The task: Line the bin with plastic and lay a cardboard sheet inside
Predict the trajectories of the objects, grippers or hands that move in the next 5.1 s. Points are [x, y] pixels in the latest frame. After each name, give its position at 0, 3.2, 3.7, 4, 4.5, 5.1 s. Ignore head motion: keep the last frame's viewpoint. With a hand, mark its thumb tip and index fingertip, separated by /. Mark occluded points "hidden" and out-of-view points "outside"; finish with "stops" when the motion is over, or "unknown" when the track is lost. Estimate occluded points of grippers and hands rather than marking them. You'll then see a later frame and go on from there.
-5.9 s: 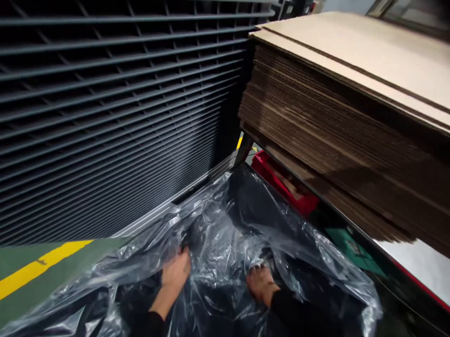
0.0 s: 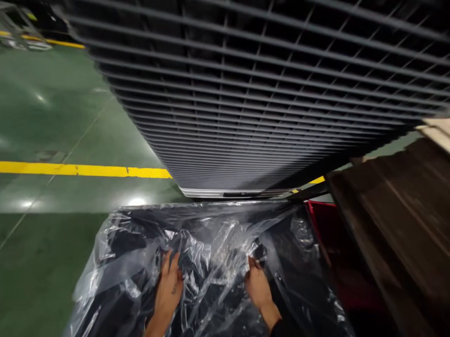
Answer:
clear plastic bin liner: [211, 276] [128, 274] stops
brown cardboard sheet: [439, 129] [193, 268] [206, 272] [213, 273] [222, 276] [220, 271]
left hand: [176, 270]/[177, 251] outside/[89, 293] unknown
right hand: [255, 272]/[251, 255] [313, 291]/[309, 267] unknown

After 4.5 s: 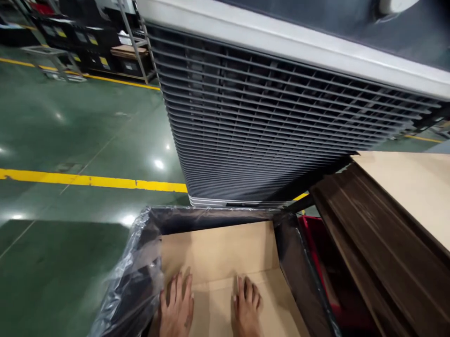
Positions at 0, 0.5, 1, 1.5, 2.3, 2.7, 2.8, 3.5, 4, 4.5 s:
brown cardboard sheet: [221, 286] [221, 279] [213, 283] [215, 278] [211, 292] [210, 289] [213, 292] [214, 285] [213, 289] [218, 289]
left hand: [188, 296]/[191, 275] [196, 249]/[199, 236] [196, 248]/[198, 236] [186, 246]/[187, 234] unknown
right hand: [236, 296]/[240, 277] [258, 308]/[264, 292] [257, 304]/[261, 291] [252, 241]/[256, 233] [260, 288]/[256, 281] [264, 331]/[262, 317] outside/[263, 324] [273, 328]/[266, 315] outside/[254, 310] [255, 306]/[249, 287]

